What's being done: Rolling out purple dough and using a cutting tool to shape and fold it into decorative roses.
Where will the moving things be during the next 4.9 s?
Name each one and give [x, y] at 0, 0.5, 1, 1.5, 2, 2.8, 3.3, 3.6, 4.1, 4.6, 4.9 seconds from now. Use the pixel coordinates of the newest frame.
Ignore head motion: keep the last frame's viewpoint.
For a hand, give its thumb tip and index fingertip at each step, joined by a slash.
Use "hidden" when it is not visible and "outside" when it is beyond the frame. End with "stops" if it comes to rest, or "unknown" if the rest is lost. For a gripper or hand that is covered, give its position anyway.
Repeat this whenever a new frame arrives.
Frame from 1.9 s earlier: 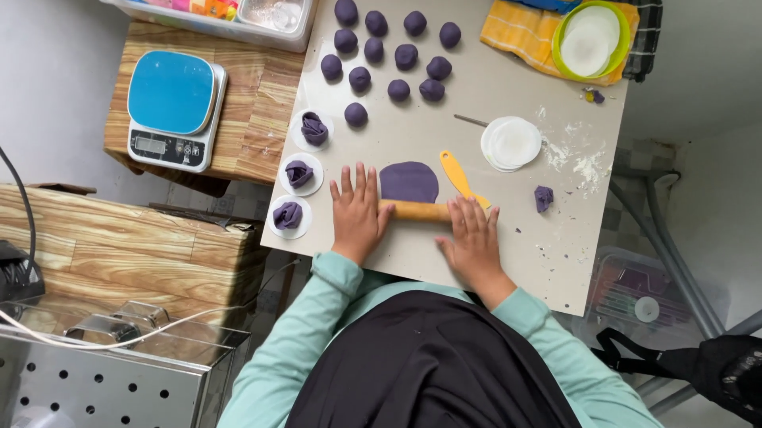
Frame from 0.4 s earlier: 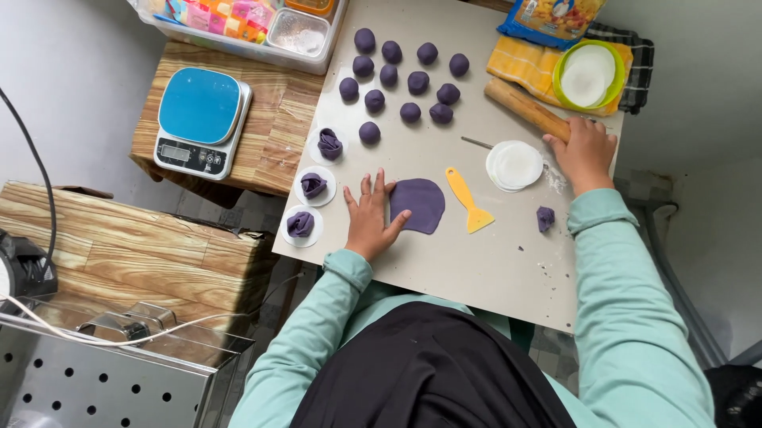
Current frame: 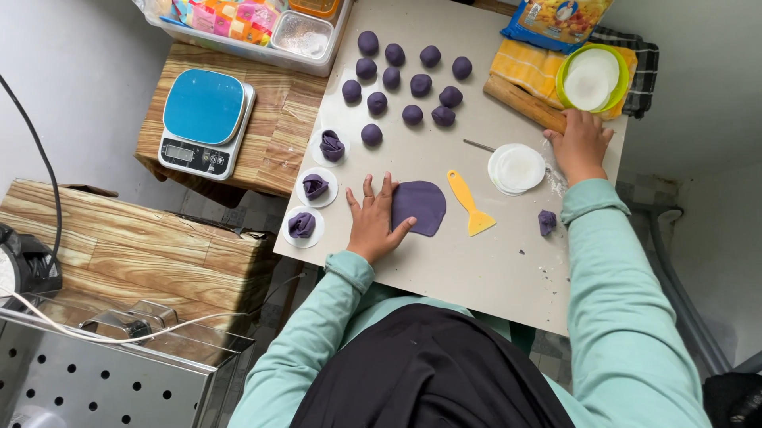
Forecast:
wooden rolling pin: [538, 111] [543, 112] [543, 112] [543, 112] [543, 112] [543, 112] [543, 112] [541, 108] [465, 182] [429, 201] [428, 186]
yellow plastic scraper: [469, 204] [469, 204] [469, 195] [471, 198] [470, 201] [481, 214] [484, 226] stops
left hand: [416, 218]/[388, 173] [422, 225]/[396, 179] [418, 222]/[392, 180] [418, 223]/[397, 184] [427, 239]/[417, 194] [434, 238]/[416, 195] [444, 244]/[430, 198] [445, 243]/[430, 197] [411, 212]/[385, 176] [420, 175]/[395, 136] [421, 147]/[391, 109]
right hand: [545, 131]/[565, 115] [513, 152]/[526, 132] [463, 218]/[467, 198] [470, 220]/[470, 203] [475, 217]/[469, 202] [473, 219]/[471, 203] [532, 142]/[543, 110] [534, 117]/[547, 96] [457, 192]/[457, 171] [419, 199]/[429, 169] [423, 166]/[435, 134]

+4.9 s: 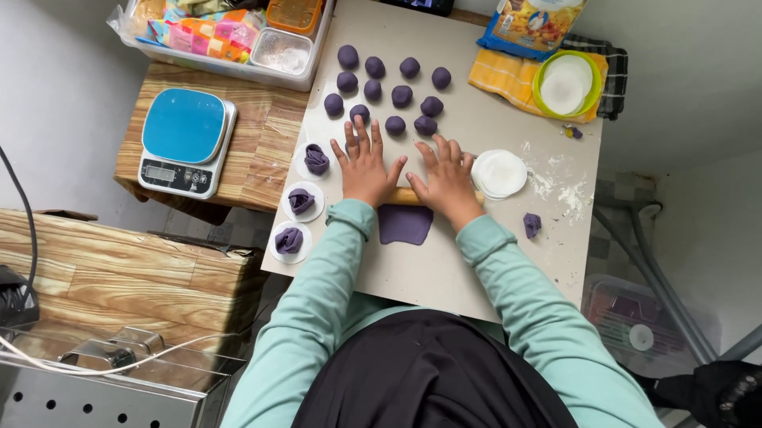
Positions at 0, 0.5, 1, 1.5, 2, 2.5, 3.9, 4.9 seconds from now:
wooden rolling pin: [414, 196] [413, 234] [440, 214] [525, 127] [522, 118] stops
yellow plastic scraper: [470, 242] [470, 242] [470, 242] [470, 242] [470, 242] [439, 226] [462, 225] [422, 212]
left hand: [406, 158]/[374, 122] [401, 235]/[374, 199] [393, 246]/[360, 209] [412, 244]/[381, 192] [404, 223]/[387, 186] [403, 208]/[399, 192] [424, 233]/[404, 196] [411, 203]/[408, 196]
right hand: [409, 177]/[419, 145] [404, 253]/[413, 217] [443, 222]/[443, 207] [520, 136]/[527, 113] [517, 127]/[526, 102] [456, 221]/[465, 195] [469, 201]/[494, 181] [435, 193]/[455, 171]

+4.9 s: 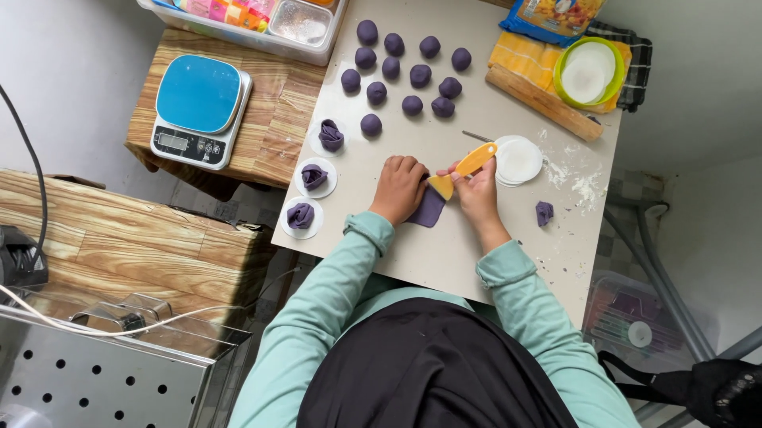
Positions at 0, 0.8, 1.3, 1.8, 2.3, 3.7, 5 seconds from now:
yellow plastic scraper: [462, 169] [417, 140] [424, 129] [392, 141] [441, 143] [450, 223] [507, 252]
flattened purple dough sheet: [426, 206] [417, 197] [417, 198] [416, 198] [418, 198] [423, 218] [444, 236]
left hand: [425, 183]/[423, 176] [408, 188]/[397, 166] [408, 183]/[402, 181] [405, 189]/[390, 175] [404, 189]/[399, 191] [404, 221]/[415, 213] [419, 235]/[420, 232]
right hand: [450, 174]/[472, 152] [415, 161]/[422, 137] [424, 147]/[437, 129] [396, 168]/[391, 144] [431, 177]/[436, 153] [447, 216]/[445, 220] [457, 242]/[457, 238]

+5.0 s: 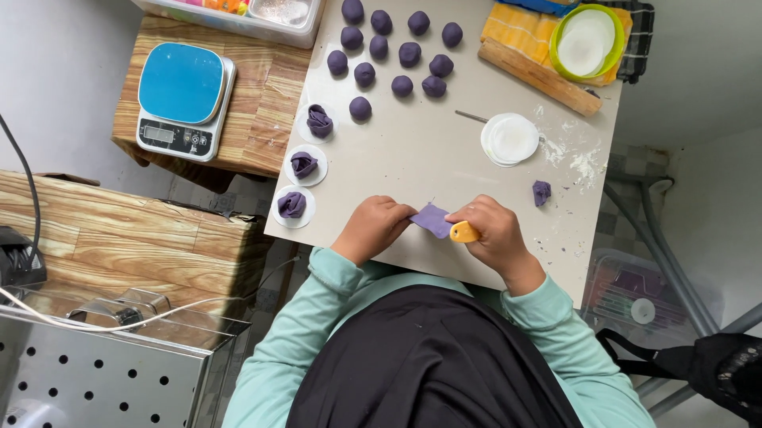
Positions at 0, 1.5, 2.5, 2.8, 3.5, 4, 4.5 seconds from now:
yellow plastic scraper: [463, 233] [458, 190] [464, 185] [468, 175] [464, 149] [462, 162] [459, 178]
flattened purple dough sheet: [432, 220] [429, 184] [422, 183] [423, 183] [419, 183] [422, 186] [422, 192]
left hand: [411, 219]/[412, 216] [432, 213]/[411, 171] [451, 211]/[440, 166] [438, 193]/[445, 163] [455, 199]/[450, 163] [405, 176]/[404, 164] [409, 183]/[405, 160]
right hand: [448, 225]/[448, 221] [440, 202]/[455, 183] [452, 190]/[452, 169] [454, 175]/[455, 161] [455, 156]/[448, 137] [452, 161]/[442, 143] [441, 183]/[447, 177]

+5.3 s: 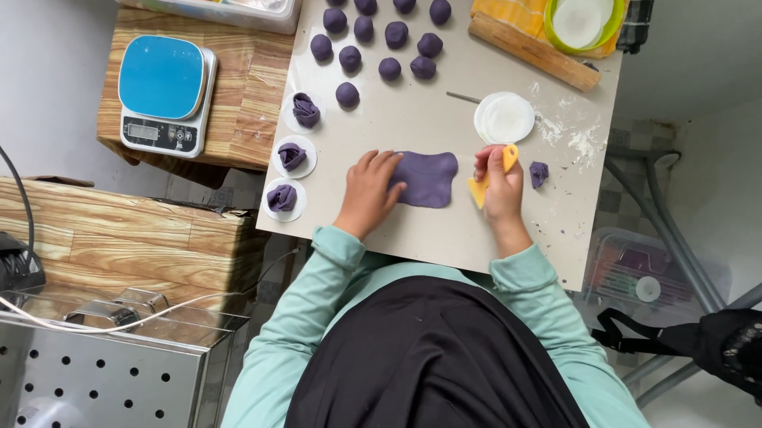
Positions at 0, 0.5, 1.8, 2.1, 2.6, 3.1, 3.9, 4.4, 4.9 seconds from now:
yellow plastic scraper: [492, 176] [449, 186] [439, 165] [445, 165] [466, 159] [476, 154] [480, 165] [474, 141] [463, 148]
flattened purple dough sheet: [424, 178] [418, 175] [411, 173] [412, 169] [417, 170] [422, 185] [419, 194] [417, 183] [417, 183]
left hand: [402, 185]/[401, 155] [411, 195]/[404, 162] [431, 220]/[432, 189] [431, 217]/[432, 187] [430, 216]/[433, 186] [430, 217]/[434, 191] [430, 220]/[432, 192] [419, 199]/[409, 161] [415, 189]/[404, 153]
right hand: [497, 147]/[480, 156] [473, 181]/[444, 197] [466, 152]/[442, 169] [449, 168]/[443, 174] [449, 137]/[467, 161] [465, 130]/[482, 141] [459, 159]/[477, 158] [448, 147]/[471, 132] [442, 155]/[460, 138]

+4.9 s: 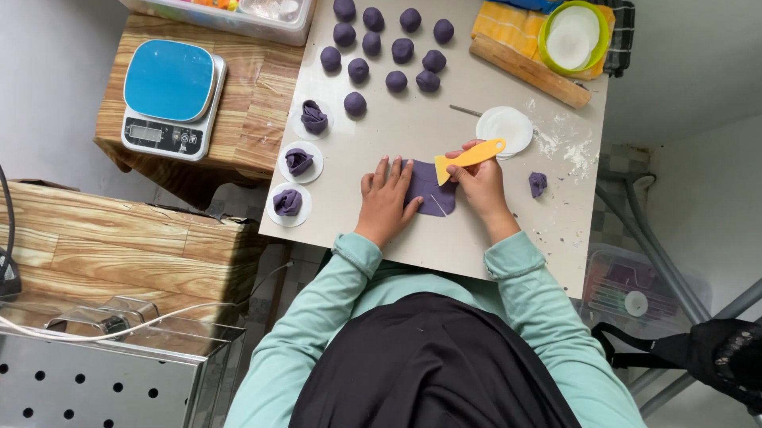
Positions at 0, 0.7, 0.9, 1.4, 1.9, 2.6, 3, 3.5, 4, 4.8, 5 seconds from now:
yellow plastic scraper: [468, 158] [441, 151] [437, 155] [442, 147] [424, 148] [411, 158] [420, 133] [434, 198] [427, 190] [410, 193] [394, 206]
left hand: [420, 198]/[410, 162] [414, 191]/[405, 159] [414, 190]/[405, 160] [415, 189]/[406, 158] [402, 185]/[393, 151] [398, 183]/[381, 147] [381, 179]/[367, 146] [383, 178]/[371, 147] [382, 173]/[369, 144] [348, 171]/[350, 150] [340, 177]/[347, 157]
right hand: [447, 165]/[465, 149] [425, 162]/[440, 144] [423, 165]/[435, 149] [426, 154]/[437, 141] [410, 159]/[418, 144] [402, 168]/[404, 157] [399, 140]/[411, 127] [417, 203]/[434, 193] [416, 192]/[416, 189] [406, 193]/[404, 197] [394, 205]/[392, 211]

